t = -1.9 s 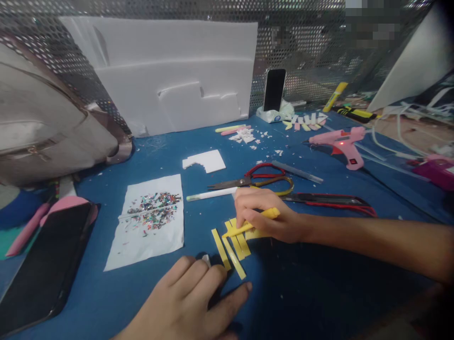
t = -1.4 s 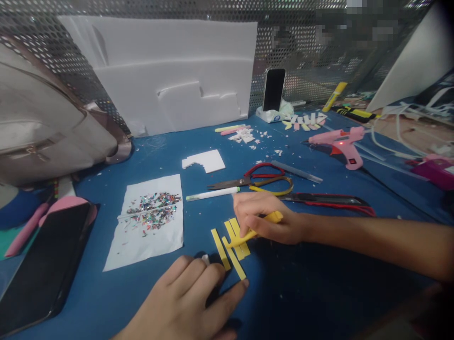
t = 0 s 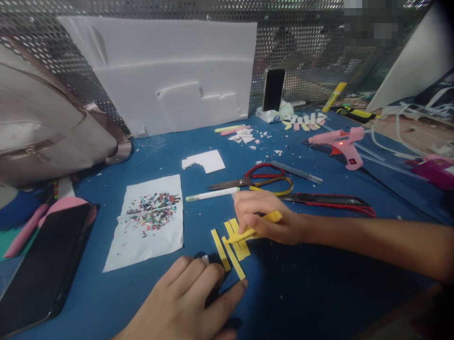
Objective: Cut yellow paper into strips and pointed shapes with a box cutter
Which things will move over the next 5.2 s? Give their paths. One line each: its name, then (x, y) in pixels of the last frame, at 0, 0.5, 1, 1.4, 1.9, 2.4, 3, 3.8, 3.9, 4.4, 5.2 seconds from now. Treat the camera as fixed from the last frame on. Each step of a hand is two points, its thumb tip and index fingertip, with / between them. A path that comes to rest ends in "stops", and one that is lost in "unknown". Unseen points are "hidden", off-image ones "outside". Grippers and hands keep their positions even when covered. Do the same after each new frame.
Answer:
yellow marker pen: (253, 230) (261, 247) (256, 211) (247, 216) (244, 226) (244, 219) (246, 227) (245, 225) (249, 235) (249, 235) (253, 207)
white triangular foam piece: (206, 259) (206, 259) (206, 259) hidden hidden hidden hidden hidden hidden hidden (213, 280)
yellow strip: (233, 258) (233, 257) (231, 252) (227, 243) stops
left hand: (235, 325)/(244, 283) (235, 324)/(244, 282) (235, 325)/(242, 276) (232, 317)/(240, 268) (221, 304)/(232, 274) (224, 305)/(233, 273) (220, 303)/(233, 273) (222, 302)/(234, 272) (221, 302)/(233, 272) (221, 300)/(232, 273) (229, 304)/(210, 278)
right hand: (245, 219)/(248, 237) (252, 242)/(258, 257) (257, 194)/(246, 215) (242, 206)/(237, 219) (233, 224)/(234, 231) (236, 209)/(235, 226) (235, 218)/(239, 234) (236, 216)/(237, 233) (238, 226)/(240, 242) (239, 225)/(241, 242) (250, 190)/(242, 210)

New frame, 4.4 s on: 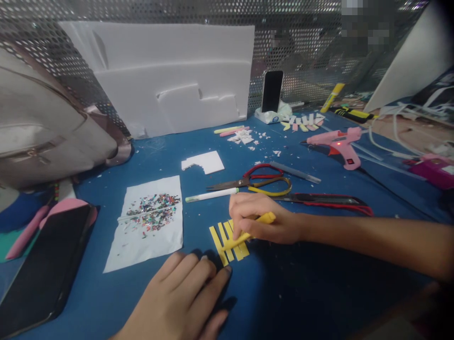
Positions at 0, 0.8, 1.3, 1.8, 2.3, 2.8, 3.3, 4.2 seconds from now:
yellow marker pen: (248, 234) (252, 207) (259, 219) (254, 215) (249, 203) (277, 239) (265, 271) (264, 268)
white triangular foam piece: hidden (212, 278) (213, 271) (228, 281) (233, 296) (230, 288) stops
left hand: (220, 299)/(231, 272) (228, 303)/(210, 277) (218, 275)/(210, 265) (213, 288)/(226, 282) (219, 304)/(232, 298) (212, 295)/(230, 293) (221, 311)/(221, 300) (221, 313)/(223, 298)
right hand: (237, 225)/(240, 242) (249, 191)/(241, 210) (252, 202)/(249, 228) (249, 199)/(236, 209) (250, 202)/(227, 204) (259, 226)/(258, 252) (245, 273)/(254, 274) (244, 274)/(261, 271)

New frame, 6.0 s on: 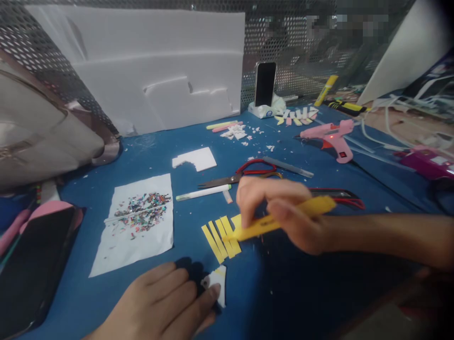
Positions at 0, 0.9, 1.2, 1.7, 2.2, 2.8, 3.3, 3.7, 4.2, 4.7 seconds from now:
yellow marker pen: (279, 220) (296, 189) (281, 204) (271, 209) (291, 200) (296, 200) (288, 201) (292, 203) (288, 202) (274, 206)
white triangular foam piece: (218, 282) (248, 261) (259, 277) stops
yellow strip: (212, 244) (212, 244) (218, 239) (212, 244) (224, 237) (239, 225) (240, 224) (238, 224) (240, 225) (235, 226)
yellow strip: (218, 239) (218, 239) (218, 239) (218, 239) (230, 235) (247, 225) stops
yellow strip: (225, 238) (225, 238) (225, 238) (225, 238) (236, 234) (253, 224) stops
yellow strip: (231, 236) (231, 236) (231, 236) (231, 236) (241, 232) (258, 222) stops
yellow pointed V-shaped piece: (238, 223) (238, 223) (238, 223) (238, 223) (258, 215) (265, 210) (264, 212) (271, 209) (280, 214) (281, 217)
left hand: (207, 302)/(216, 290) (240, 317)/(256, 288) (219, 276)/(224, 248) (217, 260)/(203, 202) (225, 249)/(215, 192) (242, 238)/(238, 185) (243, 237)/(241, 185) (238, 237)/(239, 187) (243, 238)/(243, 189) (238, 241)/(238, 194)
right hand: (269, 208)/(251, 231) (274, 193)/(261, 194) (268, 238)/(259, 208) (265, 242)/(253, 213) (280, 227)/(271, 205) (284, 223)/(276, 204) (279, 224)/(268, 205) (284, 218)/(273, 202) (277, 230)/(266, 205) (266, 242)/(255, 208)

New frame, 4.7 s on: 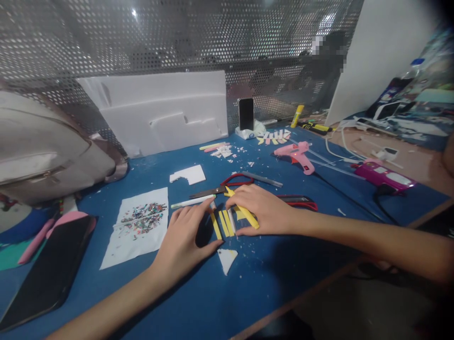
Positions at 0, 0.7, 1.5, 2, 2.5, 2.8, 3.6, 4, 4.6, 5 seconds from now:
left hand: (217, 238)/(215, 200) (217, 237)/(215, 201) (216, 239)/(217, 212) (217, 241)/(225, 224) (221, 239)/(228, 228) (220, 238)/(226, 233) stops
right hand: (236, 236)/(229, 211) (235, 234)/(230, 212) (237, 233)/(232, 211) (238, 230)/(233, 208) (234, 231)/(229, 210) (236, 226)/(231, 206) (233, 231)/(227, 210) (230, 231)/(224, 211) (238, 228)/(231, 209) (239, 235)/(231, 213)

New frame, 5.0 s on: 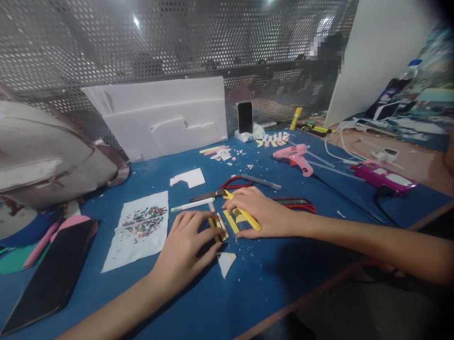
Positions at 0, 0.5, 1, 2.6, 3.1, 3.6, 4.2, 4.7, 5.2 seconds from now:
yellow marker pen: (244, 212) (234, 210) (230, 215) (262, 223) (255, 229) (259, 232) stops
white triangular foam piece: (226, 262) (226, 262) (226, 262) hidden hidden (232, 240) stops
left hand: (216, 240)/(224, 234) (210, 248)/(219, 239) (208, 261)/(218, 253) unknown
right hand: (238, 238)/(229, 216) (229, 236)/(221, 216) (227, 239)/(221, 220) (239, 224)/(249, 228) (234, 230)/(246, 229) (238, 235)/(251, 232) stops

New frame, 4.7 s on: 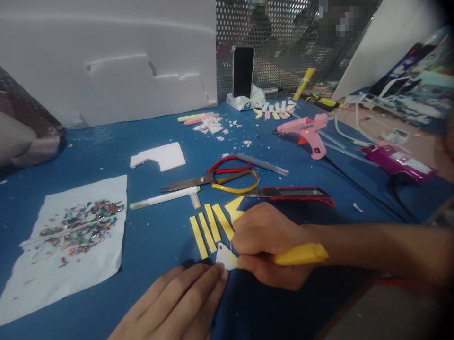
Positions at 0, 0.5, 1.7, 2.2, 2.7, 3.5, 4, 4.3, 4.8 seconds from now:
yellow marker pen: (282, 258) (278, 252) (273, 249) (271, 251) (270, 249) (269, 245) (272, 246) (275, 248) (277, 251)
right hand: (239, 262)/(261, 258) (236, 260)/(260, 255) (236, 263)/(253, 258) (233, 257)/(248, 256) (233, 250)/(242, 252) (231, 254)/(249, 251) (231, 251)/(252, 250) (234, 253)/(256, 250) (235, 255)/(259, 253)

